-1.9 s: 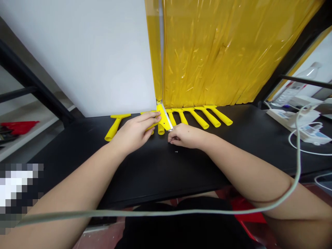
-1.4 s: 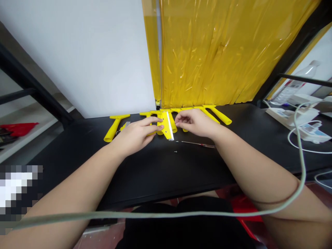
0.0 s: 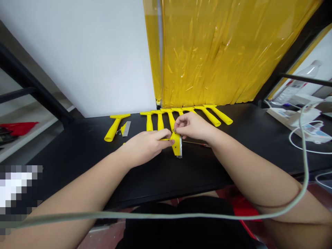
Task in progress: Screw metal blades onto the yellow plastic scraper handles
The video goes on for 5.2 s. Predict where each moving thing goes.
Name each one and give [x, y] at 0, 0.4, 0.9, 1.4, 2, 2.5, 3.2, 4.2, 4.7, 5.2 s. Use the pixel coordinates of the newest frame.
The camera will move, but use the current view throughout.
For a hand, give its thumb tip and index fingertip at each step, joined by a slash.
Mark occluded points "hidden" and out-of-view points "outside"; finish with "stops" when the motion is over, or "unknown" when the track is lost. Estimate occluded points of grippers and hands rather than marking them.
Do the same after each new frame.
yellow scraper handle with blade: [165, 140] [165, 140] [166, 140] [167, 140] [165, 139] [165, 140] [166, 139] [163, 133] [162, 131] [162, 130]
left hand: [163, 145]/[173, 143] [161, 145]/[174, 144] [162, 144]/[174, 143] [162, 144]/[173, 142] [162, 144]/[173, 142] [163, 144]/[173, 142] [162, 144]/[173, 141] [159, 137]/[170, 132] [160, 136]/[169, 132] [159, 135]/[167, 131]
right hand: [178, 133]/[175, 131] [180, 136]/[176, 134] [180, 135]/[175, 133] [176, 134]/[174, 133] [179, 134]/[176, 132] [178, 134]/[176, 131] [179, 134]/[176, 131] [174, 137]/[172, 136] [171, 134]/[174, 130] [170, 132]/[173, 128]

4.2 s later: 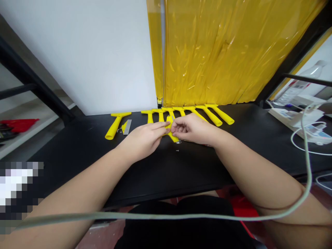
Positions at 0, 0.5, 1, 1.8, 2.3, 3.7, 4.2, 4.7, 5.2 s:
yellow scraper handle with blade: [164, 131] [164, 130] [163, 129] [155, 125] [147, 131] [148, 133] [149, 135] [149, 134] [147, 134]
small silver screw: hidden hidden hidden [179, 140] hidden [170, 120] hidden hidden hidden
left hand: [160, 135]/[171, 131] [161, 134]/[170, 131] [161, 134]/[168, 130] [159, 129]/[165, 122] [157, 123]/[152, 111] [157, 128]/[154, 114] [158, 131]/[155, 118] [159, 126]/[155, 116] [158, 126]/[151, 115]
right hand: [175, 136]/[174, 135] [172, 133]/[175, 128] [171, 131]/[175, 127] [183, 137]/[181, 137] [179, 132]/[178, 133] [172, 120]/[173, 119] [171, 125]/[177, 115] [180, 129]/[184, 121] [201, 143]/[200, 145]

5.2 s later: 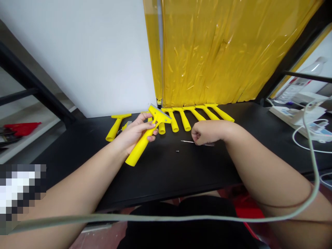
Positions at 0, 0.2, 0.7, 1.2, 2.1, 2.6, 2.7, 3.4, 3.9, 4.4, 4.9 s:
small screwdriver: [198, 143] [185, 131] [179, 121] [179, 122] [178, 117] [178, 116] [178, 116] [177, 117] [177, 117] [177, 117] [177, 123]
right hand: [201, 143]/[200, 145] [183, 133]/[188, 135] [179, 125]/[183, 124] [178, 124]/[183, 124] [178, 115]/[180, 122] [179, 113]/[181, 124] [176, 117]/[179, 120] [177, 117]/[181, 120] [177, 116]/[182, 121] [173, 117]/[184, 124] [177, 128]/[177, 131]

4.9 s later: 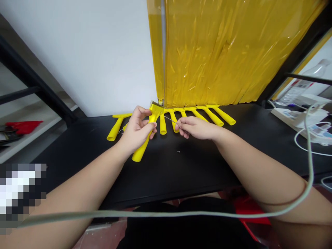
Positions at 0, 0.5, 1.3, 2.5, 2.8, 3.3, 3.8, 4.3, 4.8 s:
yellow scraper handle with blade: [148, 132] [146, 132] [158, 144] [150, 134] [151, 135] [149, 134] stops
small screwdriver: [179, 124] [178, 145] [181, 119] [175, 118] [176, 118] [177, 117] stops
small silver screw: [179, 151] [176, 142] [171, 124] hidden hidden hidden hidden hidden hidden
left hand: [158, 125]/[148, 116] [156, 123]/[149, 114] [171, 137]/[167, 126] [159, 124]/[151, 115] [161, 125]/[153, 116] [159, 126]/[153, 118] [157, 126]/[152, 116] stops
right hand: [179, 129]/[178, 132] [180, 152]/[179, 154] [170, 125]/[174, 125] [177, 123]/[181, 122] [177, 124]/[181, 122] [176, 117]/[177, 123] [176, 116]/[179, 120] [176, 119]/[180, 116] [176, 118]/[182, 117]

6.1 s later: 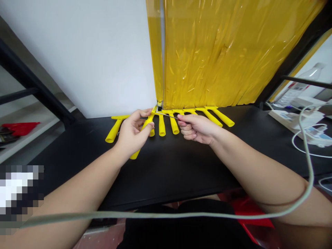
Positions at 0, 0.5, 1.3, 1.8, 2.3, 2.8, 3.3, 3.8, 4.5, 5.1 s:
yellow scraper handle with blade: hidden hidden [121, 119] [128, 123] [133, 123] [139, 124] [139, 122] stops
yellow scraper handle: [116, 128] [116, 128] [116, 128] [116, 128] [116, 128] [116, 128] [116, 128] [115, 127] [133, 110] [185, 113]
small screwdriver: [175, 118] [173, 118] [160, 130] [157, 139] [157, 139] [157, 139] [157, 139] [161, 131] [179, 116] [188, 112]
left hand: [155, 125]/[149, 119] [154, 124]/[147, 116] [129, 114]/[118, 105] [133, 118]/[132, 112] unknown
right hand: [176, 115]/[186, 125] [170, 120]/[183, 129] [164, 132]/[160, 135] [159, 139]/[150, 132] [159, 140]/[150, 133] [159, 141]/[151, 133] [159, 142]/[150, 133] [164, 131]/[157, 129] [174, 117]/[168, 120] [176, 107]/[178, 116]

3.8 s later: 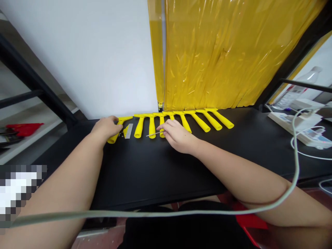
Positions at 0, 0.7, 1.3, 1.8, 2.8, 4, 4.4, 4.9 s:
yellow scraper handle: [117, 129] [137, 113] [184, 117] [198, 113] [203, 109] [159, 115] [155, 120] [155, 121]
small screwdriver: [162, 132] [179, 118] [188, 114] [197, 107] [198, 105] [189, 133] [187, 142] hidden
metal scraper blade: [129, 131] hidden hidden hidden [173, 159] [174, 157] stops
yellow clamp plate: [126, 131] [126, 131] [126, 131] [126, 131] [126, 131] [126, 131] [126, 131] [172, 152]
left hand: [122, 127]/[117, 121] [135, 113]/[132, 107] [134, 118]/[130, 113] [131, 130]/[131, 125] [178, 170]/[189, 153] [156, 122]/[157, 119] [159, 125]/[158, 125] [161, 127]/[157, 128]
right hand: [165, 132]/[157, 131] [174, 119]/[169, 122] [177, 110]/[178, 118] [188, 104]/[189, 112] [189, 104]/[189, 111] [186, 136]/[191, 136] [187, 145]/[188, 144] [175, 156]/[172, 151]

